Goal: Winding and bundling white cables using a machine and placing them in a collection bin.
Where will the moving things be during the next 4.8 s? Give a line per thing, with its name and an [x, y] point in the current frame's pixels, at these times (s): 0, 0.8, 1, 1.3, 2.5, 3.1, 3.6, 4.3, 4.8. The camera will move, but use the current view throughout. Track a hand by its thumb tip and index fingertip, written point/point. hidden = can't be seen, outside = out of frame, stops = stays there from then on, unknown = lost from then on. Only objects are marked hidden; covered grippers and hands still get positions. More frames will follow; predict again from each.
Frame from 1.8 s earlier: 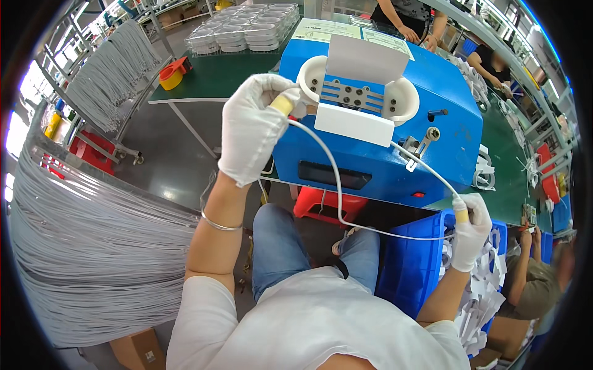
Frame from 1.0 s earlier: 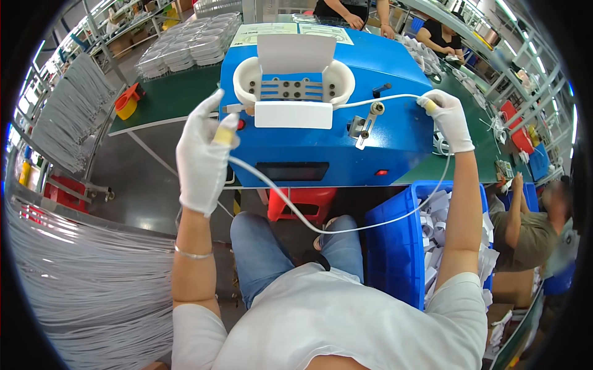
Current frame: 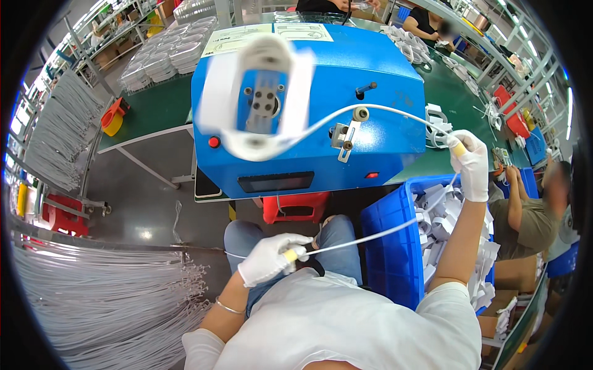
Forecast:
white cable: [431, 125] [358, 105] [322, 117] [311, 116] [260, 66] [270, 69] [244, 72] [247, 69] [253, 93]
white cardboard sleeve: [259, 92] [259, 92] [259, 92] [259, 92] [264, 107] [270, 102] stops
left hand: [302, 251]/[308, 242] [307, 255]/[313, 245] [326, 246]/[335, 231] [299, 248]/[317, 220] [231, 73]/[230, 57] [238, 72]/[240, 57] [240, 75]/[244, 47] [239, 77]/[240, 62] [200, 115]/[202, 91]
right hand: [449, 135]/[447, 140] [415, 133]/[410, 143] [407, 125]/[402, 136] [393, 116]/[393, 116] [295, 71]/[290, 63] [276, 49]/[273, 42] [278, 69]/[271, 64] [266, 60]/[269, 53] [306, 45]/[281, 55]

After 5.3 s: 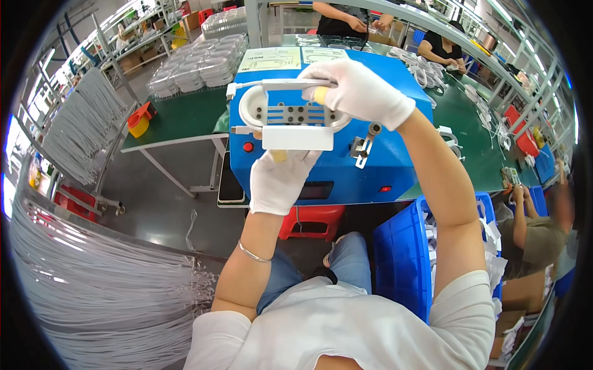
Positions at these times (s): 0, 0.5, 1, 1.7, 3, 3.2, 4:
white cable: [292, 104] [446, 102] [451, 148] [451, 148] [451, 148] [451, 148] hidden
white cardboard sleeve: [296, 116] [419, 69] [443, 135] [443, 135] [443, 135] [443, 135] hidden
white cardboard sleeve: hidden hidden hidden [466, 204] [295, 108] [297, 107] [301, 106]
left hand: [276, 150]/[288, 126] [256, 214]/[250, 147] [263, 214]/[263, 187] [288, 208]/[287, 187] [235, 102]/[240, 97] [273, 146]/[280, 148] [70, 235]/[59, 246]
right hand: [310, 94]/[303, 86] [441, 84]/[438, 89] [453, 194]/[454, 190] [472, 211]/[475, 205] [349, 91]/[340, 84] [337, 74]/[329, 70] [386, 107]/[379, 84]

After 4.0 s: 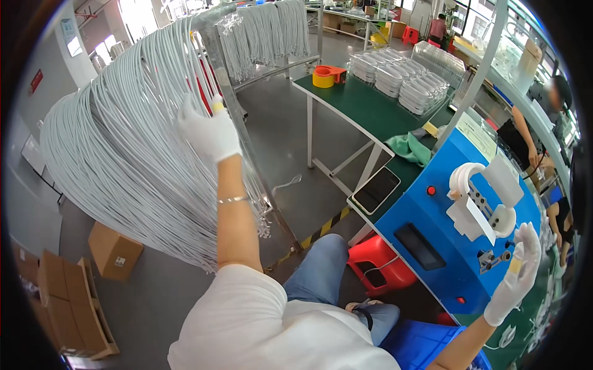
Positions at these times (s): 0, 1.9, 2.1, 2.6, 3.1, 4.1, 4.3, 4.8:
white cable: [206, 102] hidden [411, 350] [323, 273] [324, 260] [429, 260] [441, 298] [448, 316]
left hand: [215, 99]/[193, 95] [524, 302]/[531, 290] [410, 283]/[418, 289] [367, 336]/[375, 334] [254, 188]/[261, 193] [414, 207]/[412, 209] [434, 181]/[431, 183] [451, 179]/[447, 178]
right hand: [522, 247]/[529, 228] [514, 357]/[519, 345] [498, 330]/[496, 323] [335, 292]/[333, 297] [331, 300]/[330, 305] [433, 280]/[429, 281] [472, 302]/[466, 305] [492, 310]/[488, 313]

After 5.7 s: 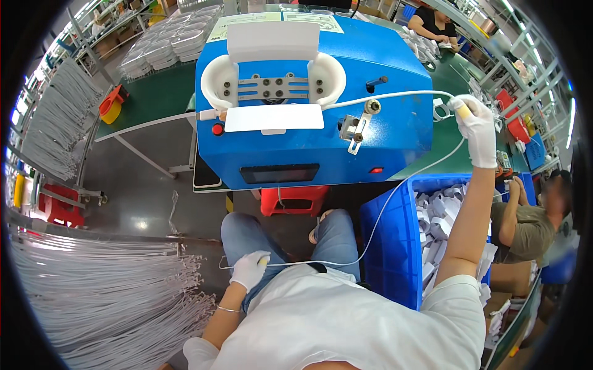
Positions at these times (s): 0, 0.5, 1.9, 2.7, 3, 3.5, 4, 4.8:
white cardboard sleeve: [273, 80] [273, 80] [273, 80] [272, 83] [274, 92] [284, 89] [285, 87] [289, 87]
white cable: [398, 185] [409, 186] [303, 112] [258, 68] [270, 60] [292, 59] [283, 55] [290, 59]
left hand: [266, 256]/[266, 253] [272, 257]/[271, 255] [323, 244]/[341, 217] [203, 54]/[216, 46] [227, 61]/[236, 46] [250, 54]/[252, 40] [253, 63]/[254, 42] [235, 54]/[229, 32]
right hand: [456, 99]/[450, 105] [461, 120]/[459, 128] [389, 100]/[391, 103] [320, 47]/[306, 35] [310, 55]/[304, 49] [288, 20]/[277, 34] [297, 52]/[282, 45] [274, 44]/[282, 47]

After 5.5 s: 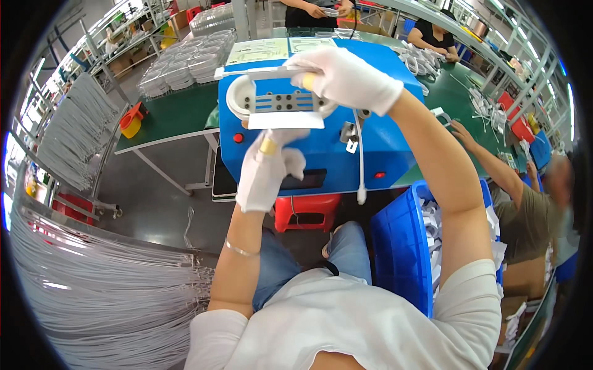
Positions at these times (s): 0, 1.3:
white cardboard sleeve: [285, 100] [453, 142]
white cable: [283, 92] [451, 150]
left hand: [278, 131]/[293, 134] [250, 208]/[242, 183]
right hand: [301, 85]/[291, 76] [442, 204]/[442, 198]

